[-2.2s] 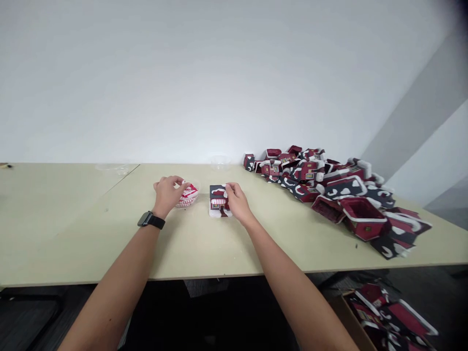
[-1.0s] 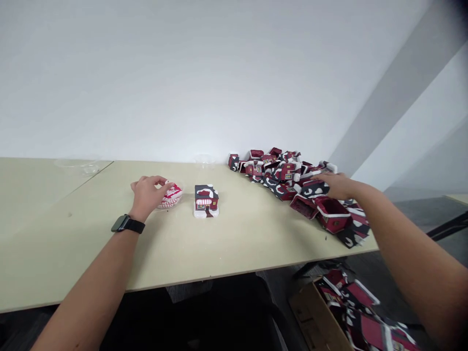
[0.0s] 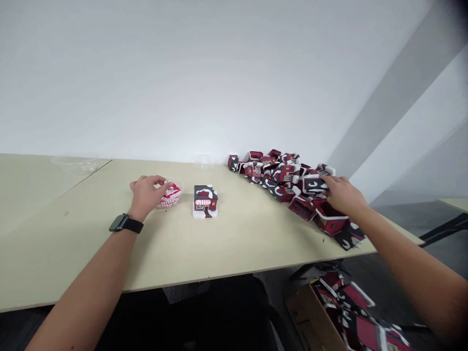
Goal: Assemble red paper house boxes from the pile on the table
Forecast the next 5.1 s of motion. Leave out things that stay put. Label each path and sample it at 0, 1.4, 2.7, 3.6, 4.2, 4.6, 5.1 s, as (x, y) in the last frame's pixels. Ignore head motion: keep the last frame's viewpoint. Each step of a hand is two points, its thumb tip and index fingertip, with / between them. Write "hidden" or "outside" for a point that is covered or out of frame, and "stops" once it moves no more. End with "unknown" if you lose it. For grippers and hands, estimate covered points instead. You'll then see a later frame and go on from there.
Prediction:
red paper house with dark snowy roof: (205, 201) (205, 201) (205, 201) (205, 201) (205, 201) (208, 177) (43, 202)
red paper house with dark snowy roof: (314, 186) (203, 162) (206, 182) (194, 186) (172, 202) (149, 232) (67, 280)
red and white striped awning piece: hidden (167, 175) (163, 172) (184, 187) (169, 204) (150, 231) (74, 284)
left hand: (170, 183)/(167, 185) (166, 169)/(166, 175) (168, 170)/(166, 169) (190, 184)/(182, 183) (173, 195)/(176, 190) (152, 223)/(152, 222) (77, 275)/(70, 256)
right hand: (328, 193)/(318, 179) (210, 165)/(217, 160) (208, 181)/(215, 178) (193, 189)/(201, 182) (187, 188)/(187, 189) (201, 178)/(210, 168) (27, 206)/(55, 190)

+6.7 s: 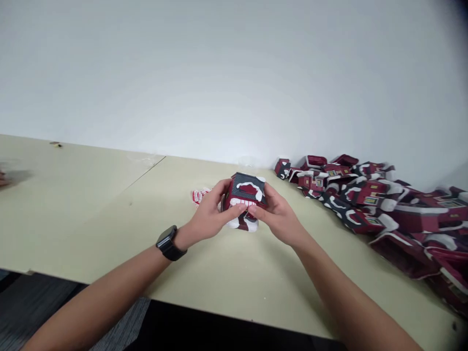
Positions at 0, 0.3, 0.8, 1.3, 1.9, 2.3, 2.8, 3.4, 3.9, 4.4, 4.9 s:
red paper house with dark snowy roof: (245, 201) (249, 208) (249, 209) (252, 214) (251, 216) (249, 216) (246, 213) stops
red and white striped awning piece: (243, 203) (246, 213) (245, 222) (248, 223) (247, 223) (245, 220) (242, 215) (240, 217) stops
left hand: (247, 203)/(241, 185) (251, 216)/(244, 194) (247, 228)/(245, 191) (251, 232)/(249, 190) (253, 226)/(247, 199) (250, 223)/(243, 198) (247, 215)/(237, 205) (243, 213)/(238, 206) (243, 213)/(237, 208) (242, 213)/(237, 209) (242, 221)/(238, 207)
right hand: (247, 206)/(245, 189) (252, 216)/(248, 188) (249, 230)/(250, 187) (253, 233)/(252, 184) (251, 229)/(248, 190) (251, 228)/(247, 192) (243, 221)/(246, 194) (243, 221)/(246, 197) stops

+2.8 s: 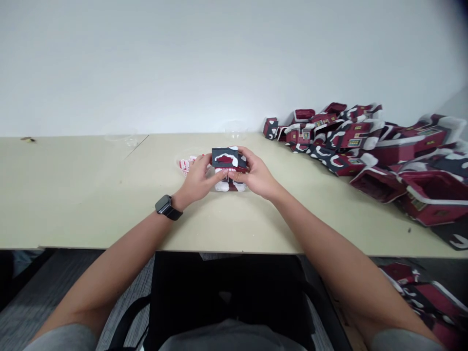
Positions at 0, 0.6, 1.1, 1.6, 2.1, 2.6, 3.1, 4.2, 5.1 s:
red paper house with dark snowy roof: (229, 169) (230, 172) (230, 171) (230, 168) (227, 168) (213, 156) (101, 140) (145, 154) (146, 155)
red and white striped awning piece: (225, 172) (225, 174) (226, 174) (225, 174) (224, 174) (217, 167) (117, 145) (149, 155) (149, 157)
left hand: (229, 170)/(221, 164) (226, 169)/(222, 166) (226, 170)/(221, 168) (225, 170)/(221, 169) (227, 177)/(222, 166) (220, 169)/(205, 149) (123, 143)/(97, 138) (156, 158)/(142, 156) (155, 159)/(142, 157)
right hand: (224, 174)/(227, 151) (226, 176)/(227, 155) (226, 176)/(227, 156) (225, 177)/(226, 157) (224, 177)/(227, 156) (228, 165)/(236, 141) (236, 157)/(242, 141) (277, 148)/(286, 133) (306, 161)/(314, 153)

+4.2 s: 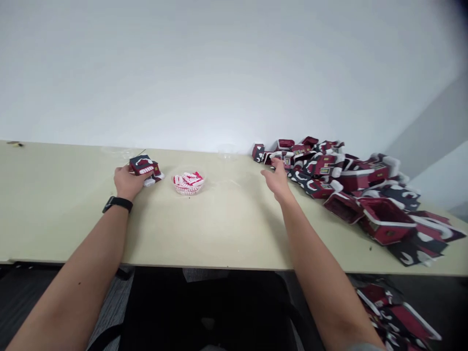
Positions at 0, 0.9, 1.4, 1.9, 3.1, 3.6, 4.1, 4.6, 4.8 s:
red paper house with dark snowy roof: (301, 178) (301, 178) (287, 179) (264, 184) (245, 194) (242, 196) (235, 190) (220, 189) (219, 191)
red and white striped awning piece: hidden hidden hidden hidden hidden hidden (178, 174) (206, 183) (219, 187)
left hand: (152, 173)/(139, 170) (152, 173)/(139, 171) (155, 175)/(142, 168) (157, 174)/(144, 167) (180, 177)/(182, 174) (181, 180)/(180, 181) (180, 171)/(178, 171) (210, 180)/(215, 174) (216, 187)/(221, 185)
right hand: (263, 171)/(271, 159) (289, 184)/(295, 177) (265, 186)/(269, 181) (261, 182)/(263, 168) (241, 186)/(245, 175) (237, 190)/(242, 176) (234, 188)/(238, 164) (219, 192)/(222, 174) (216, 193)/(219, 176)

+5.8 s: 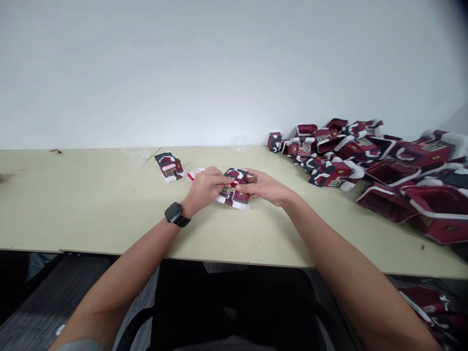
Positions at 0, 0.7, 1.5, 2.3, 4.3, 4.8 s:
red paper house with dark snowy roof: (235, 188) (237, 193) (236, 185) (235, 186) (65, 198) (52, 196)
left hand: (226, 180)/(235, 183) (232, 182)/(236, 182) (235, 181)/(234, 169) (236, 189)/(233, 174) (83, 195)/(38, 204) unknown
right hand: (234, 187)/(231, 177) (235, 177)/(235, 187) (235, 185)/(233, 168) (236, 193)/(230, 166) (250, 163)/(244, 160) (249, 164)/(243, 161)

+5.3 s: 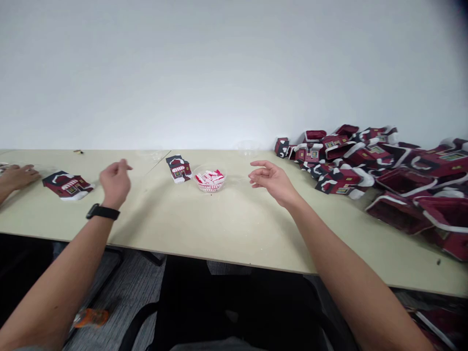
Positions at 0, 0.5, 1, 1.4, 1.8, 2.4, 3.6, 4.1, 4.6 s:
left hand: (125, 159)/(132, 169) (223, 155)/(225, 161) (213, 163)/(217, 160) (206, 169)/(218, 160) (208, 162)/(216, 160) (199, 165)/(201, 158) (204, 163)/(205, 161) (198, 156)/(201, 169) (203, 160)/(200, 176)
right hand: (248, 177)/(251, 167) (255, 165)/(257, 174) (256, 173)/(259, 176) (259, 170)/(262, 172) (250, 171)/(256, 177) (262, 162)/(262, 177) (255, 170)/(261, 179) (258, 168)/(273, 183) (256, 177)/(263, 183)

